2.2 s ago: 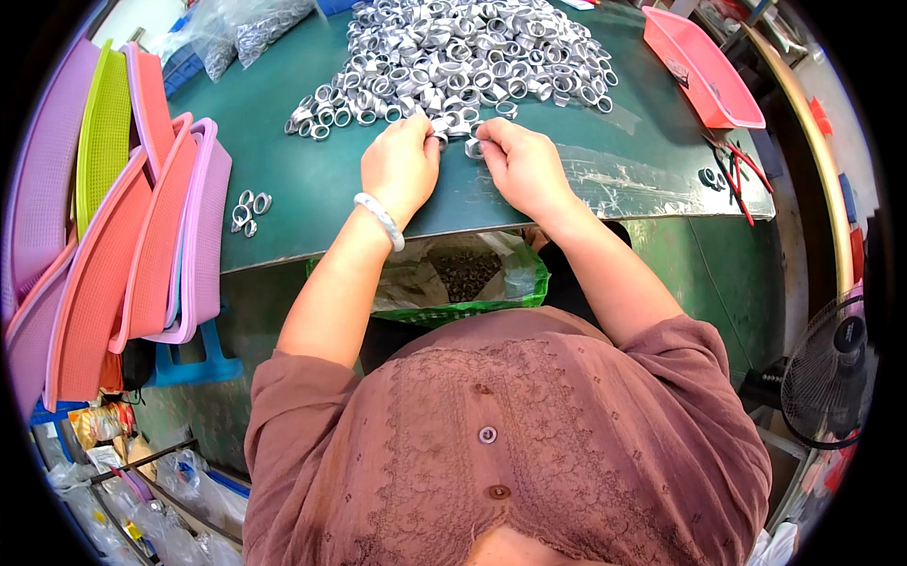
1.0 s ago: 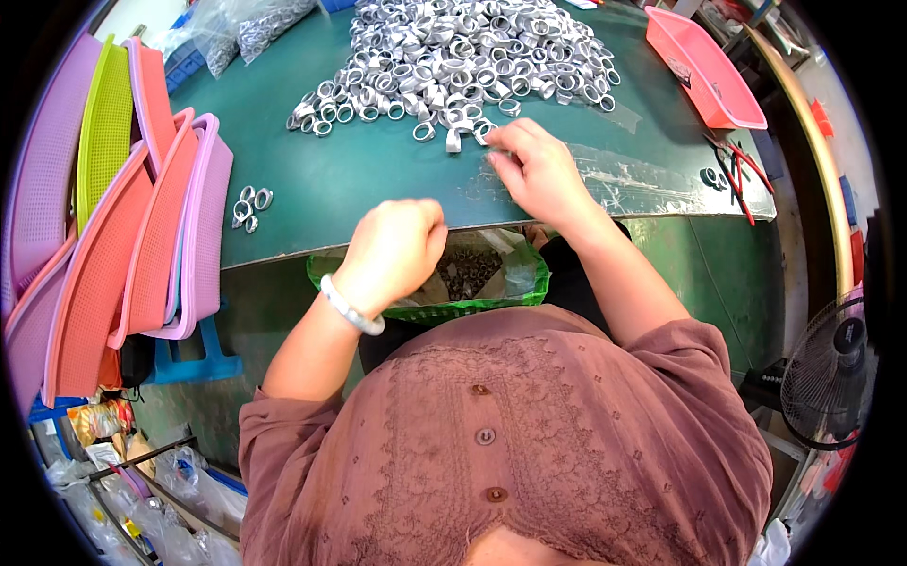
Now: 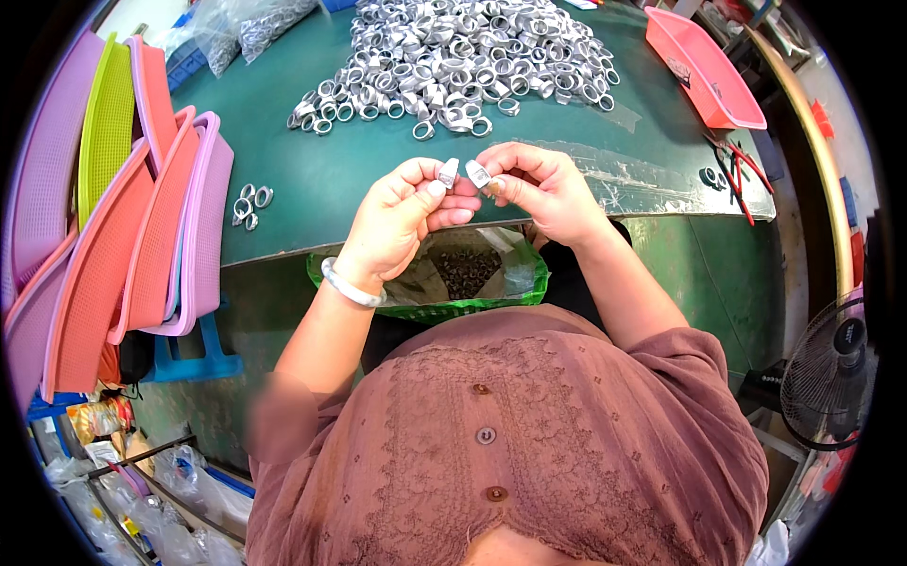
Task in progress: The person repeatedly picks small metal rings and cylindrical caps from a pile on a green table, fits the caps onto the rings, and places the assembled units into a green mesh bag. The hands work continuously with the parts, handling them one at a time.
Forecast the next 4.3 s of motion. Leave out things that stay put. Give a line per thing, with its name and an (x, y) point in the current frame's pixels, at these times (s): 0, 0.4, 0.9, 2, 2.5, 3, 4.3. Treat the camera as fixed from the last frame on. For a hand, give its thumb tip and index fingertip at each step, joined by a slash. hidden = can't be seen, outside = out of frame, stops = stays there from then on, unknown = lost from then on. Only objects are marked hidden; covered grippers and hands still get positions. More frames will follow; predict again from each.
silver metal ring: (448, 173) (448, 194) hidden hidden hidden hidden hidden
silver metal ring: (478, 174) (471, 195) hidden hidden hidden hidden hidden
silver metal ring: (422, 129) (422, 129) (422, 129) (447, 167) (435, 179) (449, 232) hidden
silver metal ring: (480, 126) (480, 126) (480, 126) (484, 168) (469, 181) (466, 218) hidden
silver metal ring: hidden hidden (459, 124) (459, 124) (459, 124) (459, 124) (449, 158)
silver metal ring: hidden hidden hidden (474, 116) (474, 116) (474, 116) (490, 151)
left hand: (439, 180)/(455, 173) (434, 203)/(448, 193) (439, 263)/(438, 252) (440, 178)/(444, 174) (429, 192)/(435, 187) (439, 242)/(443, 237) (449, 154)/(457, 151)
right hand: (491, 183)/(483, 177) (487, 206)/(483, 195) (489, 194)/(480, 176) (486, 178)/(475, 131) (474, 195)/(469, 146) (477, 227)/(468, 213) (499, 161)/(500, 143)

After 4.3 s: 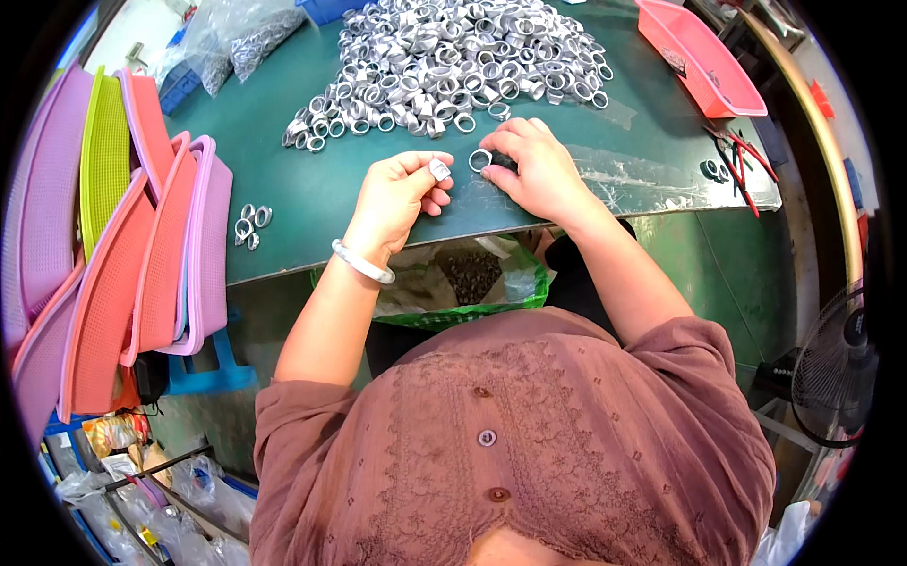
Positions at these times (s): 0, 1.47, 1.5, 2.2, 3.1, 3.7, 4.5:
silver metal ring: (434, 127) (434, 127) (434, 127) (434, 160) hidden hidden hidden
silver metal ring: (463, 122) (466, 122) (467, 121) (462, 163) hidden hidden hidden
left hand: (442, 165)/(450, 160) (437, 170)/(429, 156) (437, 162)/(429, 148) (421, 161)/(435, 157) (435, 280)/(429, 270) (418, 135)/(405, 102) (401, 200)/(386, 165)
right hand: (492, 168)/(493, 149) (467, 139)/(468, 124) (467, 138)/(468, 125) (477, 169)/(467, 164) (486, 196)/(473, 178) (423, 152)/(407, 114) (461, 173)/(459, 154)

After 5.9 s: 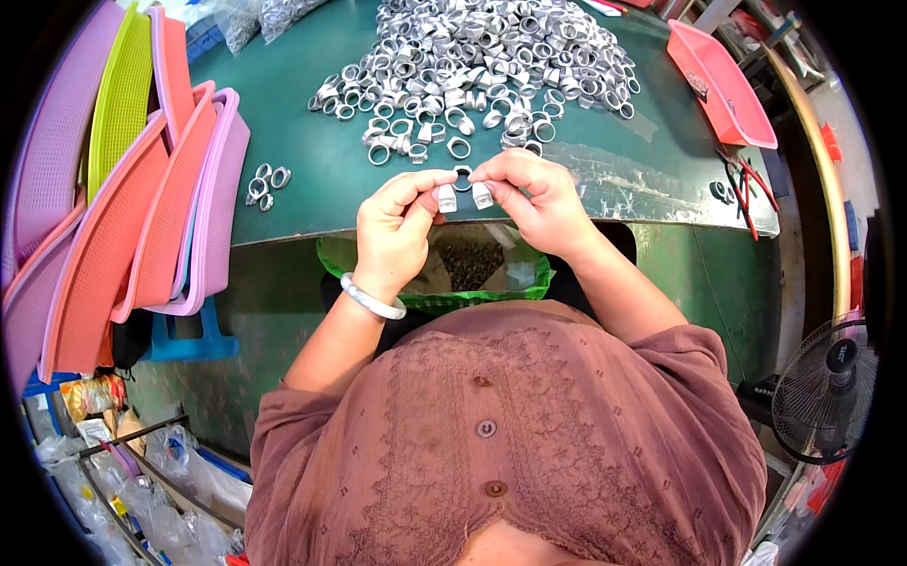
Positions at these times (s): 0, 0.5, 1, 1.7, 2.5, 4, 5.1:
silver metal ring: (418, 153) (418, 153) (426, 162) (455, 219) hidden hidden hidden
silver metal ring: (462, 178) (462, 178) (468, 175) (481, 222) hidden hidden hidden
silver metal ring: (401, 144) (401, 144) (401, 144) (401, 144) (420, 136) hidden hidden
silver metal ring: hidden hidden hidden hidden hidden (401, 130) (445, 177)
silver metal ring: hidden hidden hidden hidden hidden (446, 141) (469, 171)
left hand: (438, 190)/(450, 175) (436, 242)/(440, 235) (420, 170)/(424, 157) (446, 231)/(455, 226) (422, 141)/(415, 138) (395, 157)/(400, 147) (425, 173)/(450, 172)
right hand: (487, 187)/(477, 179) (481, 206)/(482, 186) (464, 192)/(473, 166) (490, 234)/(479, 203) (471, 166)/(470, 158) (452, 151)/(449, 145) (477, 183)/(469, 182)

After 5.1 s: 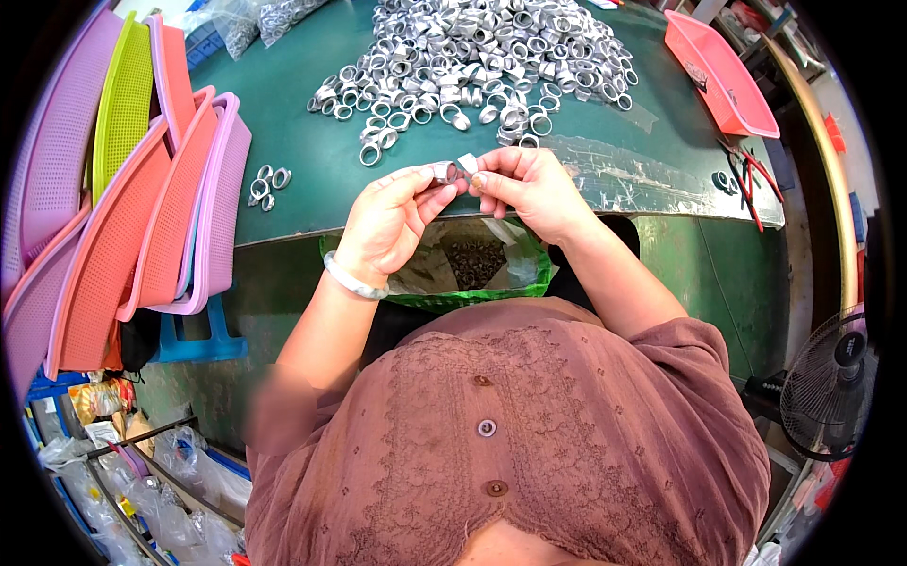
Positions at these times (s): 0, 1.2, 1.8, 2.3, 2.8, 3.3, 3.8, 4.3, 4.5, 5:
silver metal ring: (442, 173) (441, 181) (442, 256) hidden hidden hidden hidden hidden hidden hidden
silver metal ring: (466, 166) (458, 182) (464, 252) hidden hidden hidden hidden hidden hidden hidden
silver metal ring: (387, 139) (387, 139) (387, 139) (389, 134) (431, 178) hidden hidden hidden hidden hidden
silver metal ring: (461, 122) (461, 122) (461, 122) (459, 122) (463, 167) hidden hidden hidden hidden hidden
silver metal ring: (529, 143) (529, 143) (529, 143) (528, 143) (527, 143) (527, 143) (530, 155) (524, 160) (515, 170) hidden
silver metal ring: (507, 136) (507, 136) (507, 136) (507, 136) (507, 136) (507, 136) (507, 132) (495, 159) (488, 171) hidden
left hand: (422, 169)/(447, 168) (442, 200)/(452, 180) (439, 265)/(435, 250) (386, 140)/(381, 134) (435, 171)/(445, 164) (455, 216)/(452, 208) (499, 143)/(498, 133) (487, 174)/(487, 166) (482, 187)/(482, 178) (465, 208)/(464, 193)
right hand: (475, 177)/(466, 177) (472, 197)/(469, 185) (483, 230)/(472, 212) (463, 126)/(461, 113) (468, 157)/(455, 156) (522, 152)/(525, 140) (536, 156)/(539, 143) (532, 163)/(530, 138) (527, 169)/(520, 148) (521, 150)/(509, 138)

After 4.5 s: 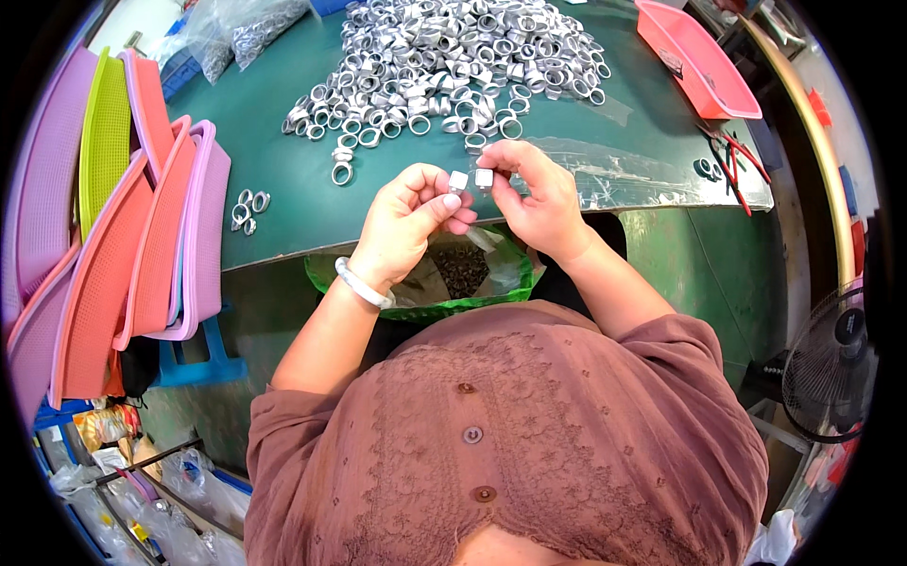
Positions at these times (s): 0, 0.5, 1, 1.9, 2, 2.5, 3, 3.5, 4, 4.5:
silver metal ring: hidden hidden hidden (451, 125) (451, 125) (441, 135) (434, 178) hidden hidden hidden
silver metal ring: hidden hidden hidden (483, 119) (485, 112) (478, 136) (468, 180) hidden hidden hidden
silver metal ring: hidden hidden hidden hidden hidden hidden (511, 128) (509, 131) (505, 145) (482, 169)
silver metal ring: hidden hidden hidden hidden hidden hidden (488, 127) (488, 127) (474, 142) (460, 177)
left hand: (453, 198)/(452, 188) (440, 219)/(438, 204) (456, 130)/(460, 123) (417, 215)/(430, 204) (433, 164)/(443, 146) (430, 146)/(433, 140) (427, 196)/(429, 189) (462, 173)/(466, 150) (466, 154)/(470, 149) (452, 192)/(455, 182)
right hand: (497, 175)/(488, 155) (493, 156)/(480, 145) (495, 157)/(490, 149) (483, 165)/(479, 149) (484, 123)/(488, 114) (482, 126)/(479, 133) (470, 172)/(462, 177) (502, 139)/(516, 120) (507, 162)/(500, 137) (487, 189)/(481, 153)

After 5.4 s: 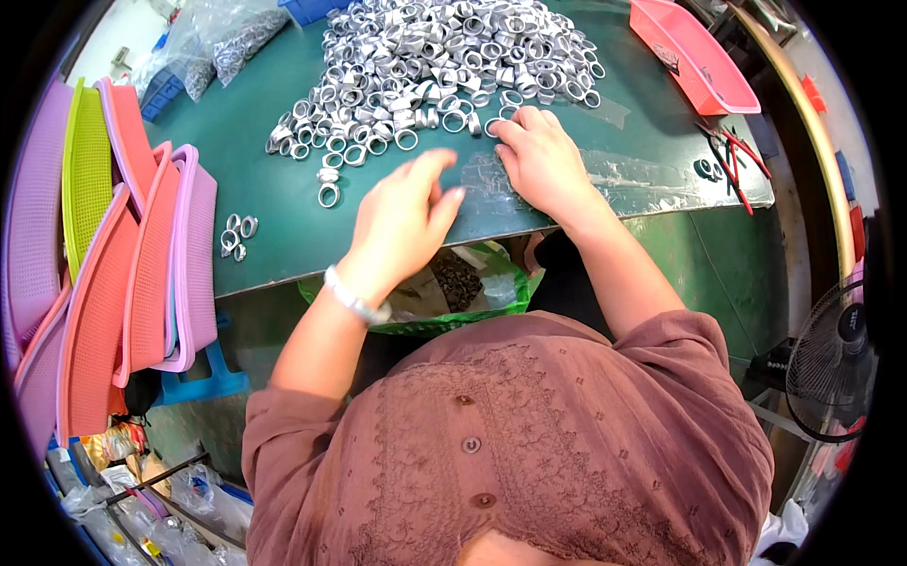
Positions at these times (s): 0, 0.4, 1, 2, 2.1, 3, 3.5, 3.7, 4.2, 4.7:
silver metal ring: (495, 127) (511, 146) (513, 155) hidden hidden hidden hidden hidden hidden hidden
silver metal ring: hidden hidden hidden (458, 121) (458, 121) (435, 179) (432, 274) hidden hidden hidden
silver metal ring: (510, 113) (510, 113) (510, 113) (508, 111) (508, 111) (474, 173) (443, 254) hidden hidden hidden
silver metal ring: hidden hidden hidden hidden hidden hidden hidden hidden (384, 136) (395, 192)
silver metal ring: hidden hidden hidden (405, 139) (405, 139) (405, 139) (405, 139) (405, 139) (427, 158) (425, 186)
left hand: (458, 196)/(450, 169) (461, 130)/(457, 118) (475, 139)/(482, 119) (410, 241)/(406, 224) (423, 204)/(420, 183) (425, 196)/(430, 183) (415, 288)/(421, 280) (406, 277)/(409, 272) (379, 150)/(376, 138) (388, 192)/(374, 166)
right hand: (503, 150)/(500, 129) (501, 156)/(516, 135) (513, 173)/(509, 146) (499, 158)/(495, 133) (517, 135)/(512, 114) (477, 189)/(467, 176) (471, 255)/(448, 245) (437, 181)/(422, 157) (436, 172)/(443, 163) (442, 201)/(444, 199)

